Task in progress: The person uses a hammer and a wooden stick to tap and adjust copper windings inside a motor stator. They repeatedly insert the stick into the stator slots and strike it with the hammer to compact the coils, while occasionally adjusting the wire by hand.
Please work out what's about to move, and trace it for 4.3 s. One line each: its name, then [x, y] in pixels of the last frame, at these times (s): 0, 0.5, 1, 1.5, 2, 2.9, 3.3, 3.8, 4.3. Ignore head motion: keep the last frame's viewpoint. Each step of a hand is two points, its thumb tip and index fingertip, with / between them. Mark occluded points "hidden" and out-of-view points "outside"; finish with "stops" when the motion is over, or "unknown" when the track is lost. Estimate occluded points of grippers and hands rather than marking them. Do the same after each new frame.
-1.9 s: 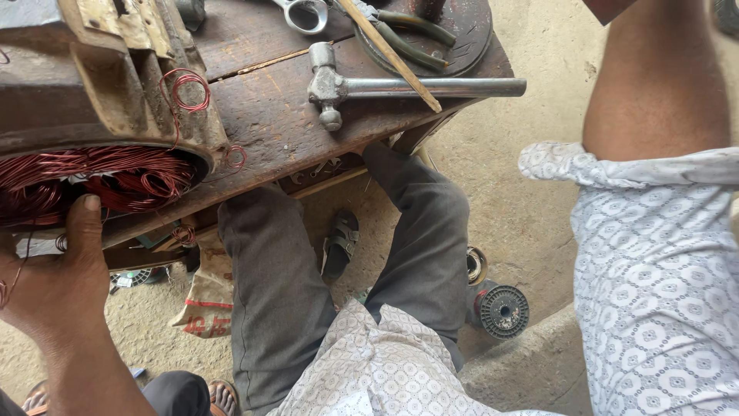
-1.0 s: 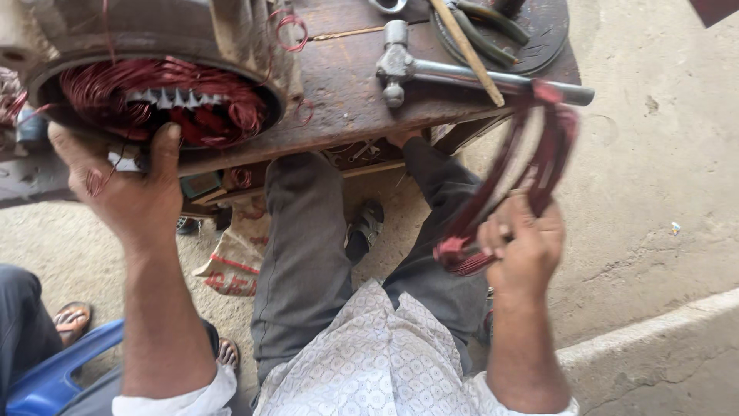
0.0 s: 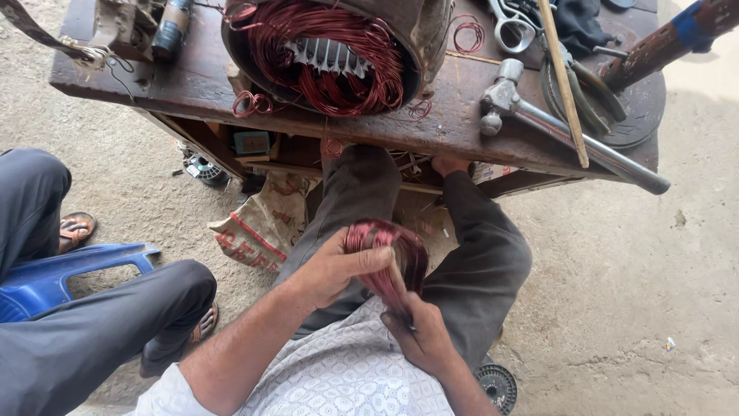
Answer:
loose coil of red copper wire: [388, 260] [451, 253] [557, 91] [554, 85] [549, 92] stops
long wooden stick: [558, 64] [558, 64] [558, 64] [558, 64] [558, 64] [558, 64] [558, 64] [558, 64] [549, 19]
left hand: [388, 259]/[395, 270] [413, 251]/[419, 221] [446, 238]/[448, 201] [403, 257]/[406, 233] [360, 208]/[360, 190] [160, 29]/[143, 19] outside [181, 124]/[172, 113] [369, 279]/[369, 272]
right hand: [385, 317]/[390, 304] [457, 288]/[455, 269] [563, 117]/[567, 121] [533, 123]/[559, 98] [397, 219]/[401, 213] [378, 255]/[381, 247] [378, 255]/[382, 248] [569, 141]/[574, 140] [547, 12]/[563, 7]

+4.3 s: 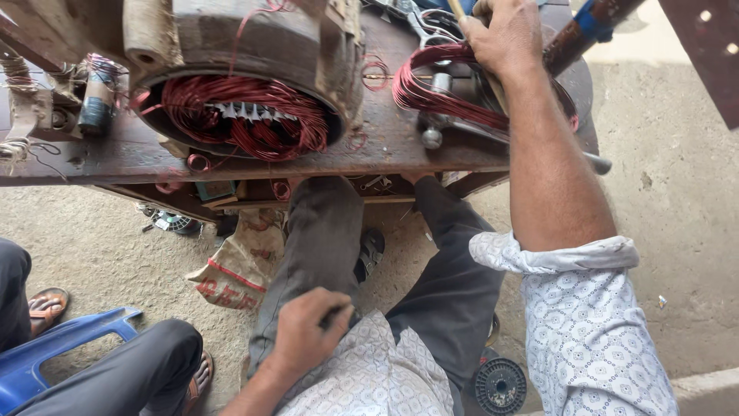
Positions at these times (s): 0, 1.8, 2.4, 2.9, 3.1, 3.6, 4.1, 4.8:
steel ball-peen hammer: [485, 127] [485, 127] [485, 127] [490, 141] [488, 150] [431, 227] [353, 224] [311, 194]
long wooden stick: [468, 29] hidden [333, 270] [118, 315] [191, 292] [226, 282] [225, 325] [237, 316]
left hand: [347, 306]/[344, 300] [352, 300]/[348, 294] [336, 257]/[357, 254] [100, 285]/[149, 262] [199, 273]/[218, 256] [237, 260]/[248, 257] [231, 226]/[252, 207] [209, 193]/[253, 202]

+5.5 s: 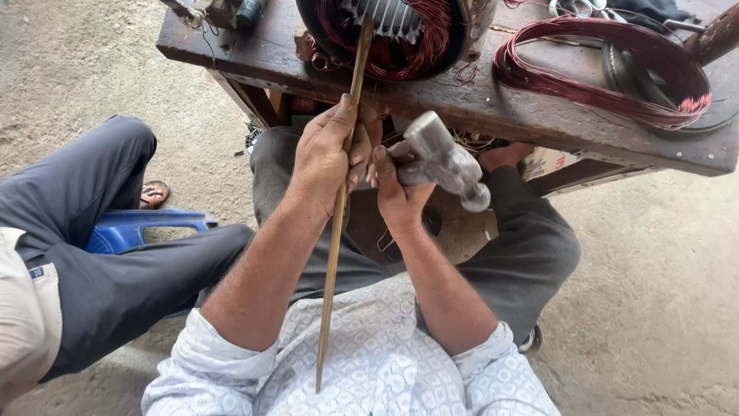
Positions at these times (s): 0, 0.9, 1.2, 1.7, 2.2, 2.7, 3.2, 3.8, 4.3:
steel ball-peen hammer: [425, 169] [394, 97] [428, 142] [401, 123] [385, 162] [406, 185] [388, 110] [391, 195] [408, 171]
long wooden stick: [341, 202] [324, 188] [339, 204] [318, 192] [304, 204] [312, 192] [321, 197] [306, 194] [297, 135]
left hand: [339, 94]/[368, 123] [327, 86]/[349, 114] [344, 94]/[369, 121] [319, 84]/[342, 109] [326, 103]/[346, 129] [321, 98]/[346, 123] [311, 78]/[340, 99] [320, 134]/[341, 152] [327, 104]/[329, 121]
right hand: [381, 149]/[388, 156] [364, 124]/[366, 121] [380, 136]/[385, 139] [358, 130]/[361, 128] [354, 163]/[354, 161] [376, 187]/[376, 193] [363, 123]/[365, 120] [382, 202]/[390, 192] [400, 190]/[422, 155]

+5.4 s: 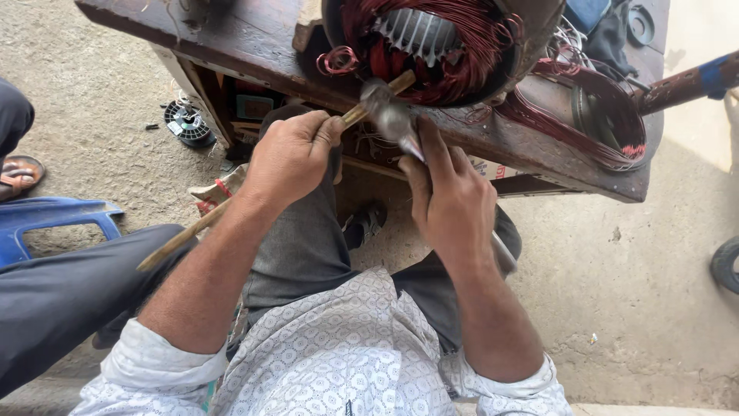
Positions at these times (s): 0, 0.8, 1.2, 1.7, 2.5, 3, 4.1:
steel ball-peen hammer: [416, 150] [519, 77] [470, 64] [437, 35] [491, 48] [427, 58] [668, 77]
long wooden stick: [275, 171] [351, 206] [406, 196] [483, 236] [486, 246] [509, 230] [484, 228]
left hand: [339, 121]/[337, 144] [381, 137]/[396, 163] [401, 87]/[424, 108] [462, 128]/[490, 151] [472, 125]/[498, 150] [494, 130]/[520, 154] [473, 148]/[494, 165]
right hand: [410, 158]/[430, 116] [537, 120]/[541, 53] [472, 102]/[448, 41] [480, 90]/[427, 30] [476, 58]/[420, 5] [470, 93]/[451, 74] [714, 193]/[711, 127]

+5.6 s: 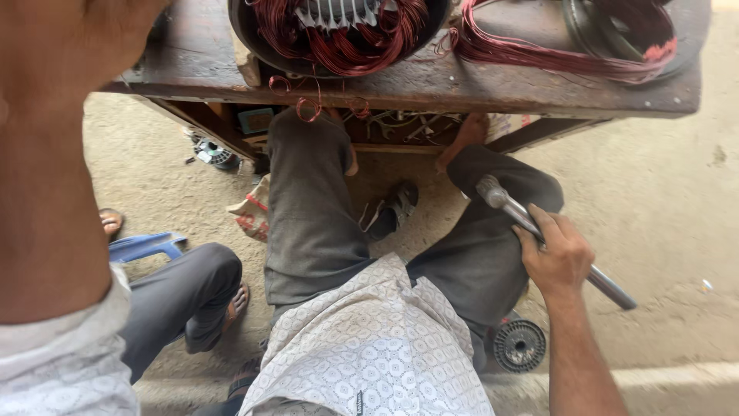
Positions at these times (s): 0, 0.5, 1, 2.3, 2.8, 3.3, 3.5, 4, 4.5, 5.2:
steel ball-peen hammer: [529, 223] [531, 223] [536, 220] [536, 230] [533, 229] [532, 225] [534, 226] [534, 227] [533, 227] [517, 192]
long wooden stick: hidden hidden [162, 31] [227, 125] [248, 114] [274, 101] [286, 95] [266, 183] [284, 165] [331, 159]
motor stator with copper windings: [337, 21] [323, 14] [314, 10] [310, 42] [372, 58] [251, 58] [335, 57] stops
right hand: [517, 226]/[533, 207] [521, 228]/[538, 214] [531, 222]/[546, 213] [527, 231]/[545, 220] [523, 235]/[542, 221] [522, 231]/[538, 216] [525, 232]/[541, 216] [523, 234]/[541, 217] [523, 235]/[541, 219] [512, 216]/[509, 191]

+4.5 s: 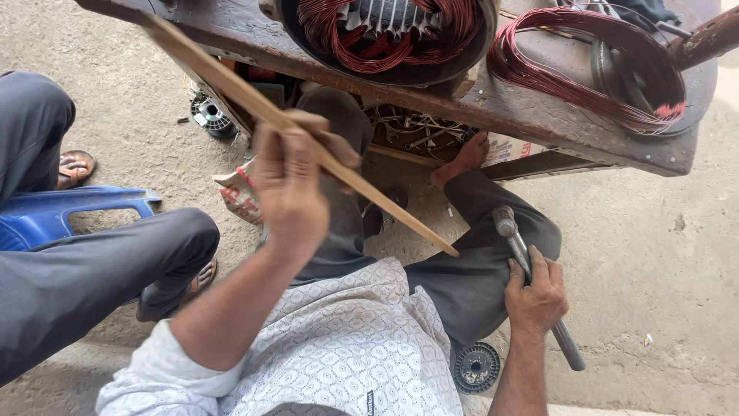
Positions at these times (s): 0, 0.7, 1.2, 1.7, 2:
steel ball-peen hammer: [522, 257] [530, 218] [430, 177] [402, 121] [436, 173]
long wooden stick: [300, 139] [352, 144] [288, 216] [292, 200] [278, 205]
left hand: [298, 137]/[323, 129] [364, 168]/[370, 142] [325, 162]/[332, 150] [325, 143]/[328, 137] [315, 146]/[319, 142]
right hand: [511, 263]/[531, 250] [522, 241]/[521, 215] [407, 180]/[419, 184] [381, 129]/[400, 127] [407, 160]/[422, 160]

